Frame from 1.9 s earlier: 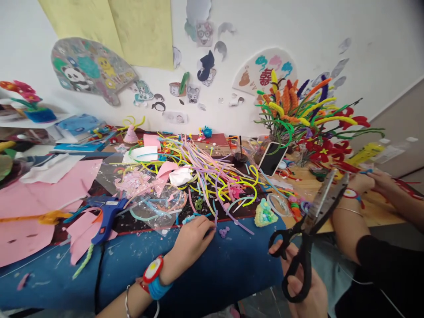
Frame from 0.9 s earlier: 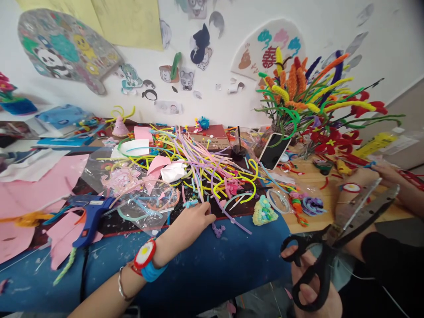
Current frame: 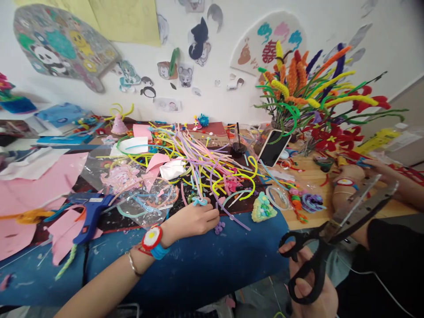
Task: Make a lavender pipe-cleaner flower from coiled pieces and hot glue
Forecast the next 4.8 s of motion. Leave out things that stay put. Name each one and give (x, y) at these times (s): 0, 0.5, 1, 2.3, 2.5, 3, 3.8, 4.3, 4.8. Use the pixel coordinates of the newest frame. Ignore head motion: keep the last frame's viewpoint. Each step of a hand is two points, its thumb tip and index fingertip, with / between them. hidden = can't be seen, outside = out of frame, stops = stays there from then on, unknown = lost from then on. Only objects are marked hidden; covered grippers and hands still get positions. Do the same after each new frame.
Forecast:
black-handled scissors: (327, 235) (221, 239) (176, 253) (201, 243) (205, 242) (169, 202) (162, 203) stops
short lavender pipe-cleaner piece: hidden hidden (155, 235) (196, 220) (197, 220) (142, 226) (153, 256) stops
left hand: (214, 217)/(214, 220) (170, 218)/(180, 216) (133, 236)/(152, 234) (192, 220)/(197, 225) (191, 220)/(196, 224) (138, 231)/(144, 225) (144, 257)/(153, 256) (146, 260)/(153, 258) (147, 260)/(153, 260)
right hand: (297, 273)/(298, 248) (203, 300)/(204, 267) (161, 308)/(164, 293) unknown

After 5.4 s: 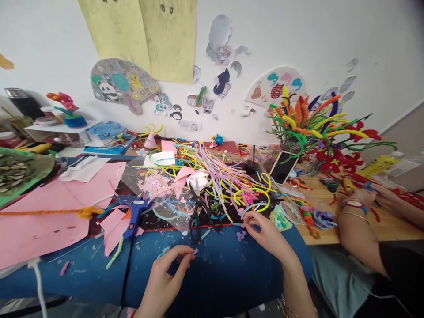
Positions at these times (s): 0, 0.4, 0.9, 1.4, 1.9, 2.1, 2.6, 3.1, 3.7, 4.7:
short lavender pipe-cleaner piece: (195, 252) (196, 253) (198, 253) (212, 266) (212, 284) (214, 293) (213, 277) (210, 286) (213, 285) (229, 268)
left hand: (189, 254)/(194, 255) (190, 255)/(194, 256) (192, 255)/(196, 255) (204, 266)/(209, 268) (208, 284)/(212, 289) (207, 287)/(211, 295) (203, 282)/(211, 284) (201, 286)/(210, 290) (200, 294)/(214, 288) (226, 285)/(226, 278)
right hand: (248, 224)/(245, 224) (245, 228)/(243, 230) (249, 224)/(243, 227) (214, 266)/(212, 268) (215, 280)/(216, 289) (212, 285)/(215, 294) (217, 281)/(214, 284) (215, 284)/(211, 291) (214, 278)/(211, 287) (224, 273)/(222, 282)

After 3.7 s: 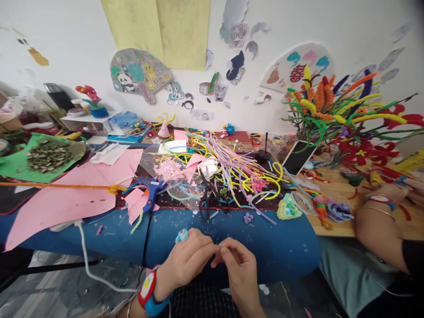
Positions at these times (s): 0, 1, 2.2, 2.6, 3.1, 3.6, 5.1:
short lavender pipe-cleaner piece: (219, 250) (234, 238) (220, 248) (222, 251) (218, 260) (217, 253) (217, 258)
left hand: (208, 255)/(220, 252) (231, 249)/(231, 245) (218, 249)/(221, 251) (222, 252)/(221, 257) (216, 263)/(218, 261) (213, 245)/(217, 251) (213, 262)/(220, 261)
right hand: (220, 246)/(217, 253) (229, 241)/(227, 250) (227, 248)/(219, 250) (229, 250)/(225, 254) (220, 259)/(216, 265) (223, 264)/(215, 264) (222, 256)/(217, 262)

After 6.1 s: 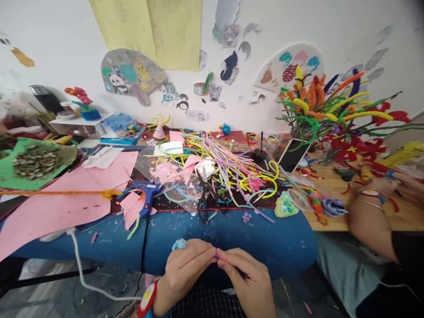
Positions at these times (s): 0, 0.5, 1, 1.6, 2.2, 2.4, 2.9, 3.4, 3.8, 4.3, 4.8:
short lavender pipe-cleaner piece: (217, 255) (215, 258) (211, 260) (214, 264) (210, 271) (213, 270) (214, 265) (213, 261) (214, 260) (219, 278) (217, 269)
left hand: (210, 259)/(218, 254) (204, 263)/(212, 257) (202, 257)/(212, 251) (213, 266)/(217, 271) (208, 274)/(213, 272) (210, 275)/(214, 273) (213, 267)/(216, 273) (215, 262)/(217, 264) (212, 261)/(217, 260) (207, 289)/(218, 276) (219, 272)/(219, 268)
right hand: (220, 259)/(213, 255) (218, 259)/(212, 257) (218, 265)/(211, 267) (230, 263)/(216, 262) (218, 267)/(208, 273) (225, 267)/(212, 269) (224, 267)/(214, 266) (225, 266)/(215, 260) (224, 262)/(216, 259) (220, 272)/(217, 278) (227, 273)/(219, 269)

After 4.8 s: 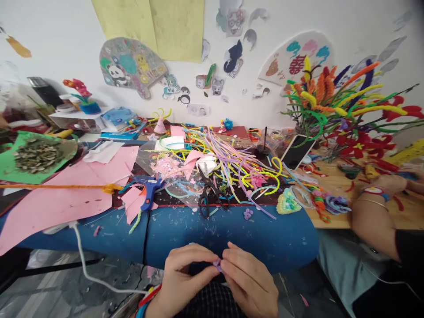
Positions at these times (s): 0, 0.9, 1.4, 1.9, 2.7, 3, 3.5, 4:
black-handled scissors: (207, 185) (207, 185) (207, 185) (207, 185) (207, 185) (207, 185) (207, 185) (213, 191)
short lavender pipe-cleaner piece: (218, 264) (218, 273) (220, 268) (218, 261) (246, 206) (228, 219) (198, 220) (186, 211)
left hand: (220, 268)/(221, 264) (217, 278)/(218, 275) (219, 270)/(220, 270) (217, 266)/(217, 259) (218, 239)/(223, 242) (216, 231)/(221, 223) (197, 223)/(197, 223) (183, 214)/(184, 214)
right hand: (228, 269)/(220, 264) (225, 269)/(216, 273) (230, 259)/(222, 265) (221, 255)/(220, 267) (250, 205)/(247, 207) (233, 217)/(229, 220) (211, 205)/(213, 200) (216, 198)/(214, 199)

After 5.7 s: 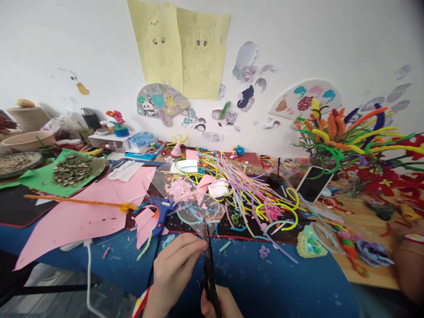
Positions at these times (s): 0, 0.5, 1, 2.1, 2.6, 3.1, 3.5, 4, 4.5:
black-handled scissors: (209, 258) (206, 212) stops
short lavender pipe-cleaner piece: (205, 244) (192, 239) (208, 257) (262, 240) (264, 243) (261, 240) (263, 241) (264, 254) (269, 273)
left hand: (199, 248)/(207, 250) (191, 240)/(187, 240) (206, 255)/(204, 254) (257, 242)/(261, 242) (263, 245)/(266, 242) (263, 242)/(264, 240) (262, 243)/(267, 240) (268, 254)/(268, 256) (273, 269)/(274, 284)
right hand: (199, 308)/(205, 310) (209, 243)/(209, 230) (212, 265)/(208, 255) (268, 241)/(264, 242) (269, 239)/(268, 243) (289, 233)/(285, 234) (284, 238)/(278, 232) (283, 261)/(289, 242) (276, 276)/(272, 276)

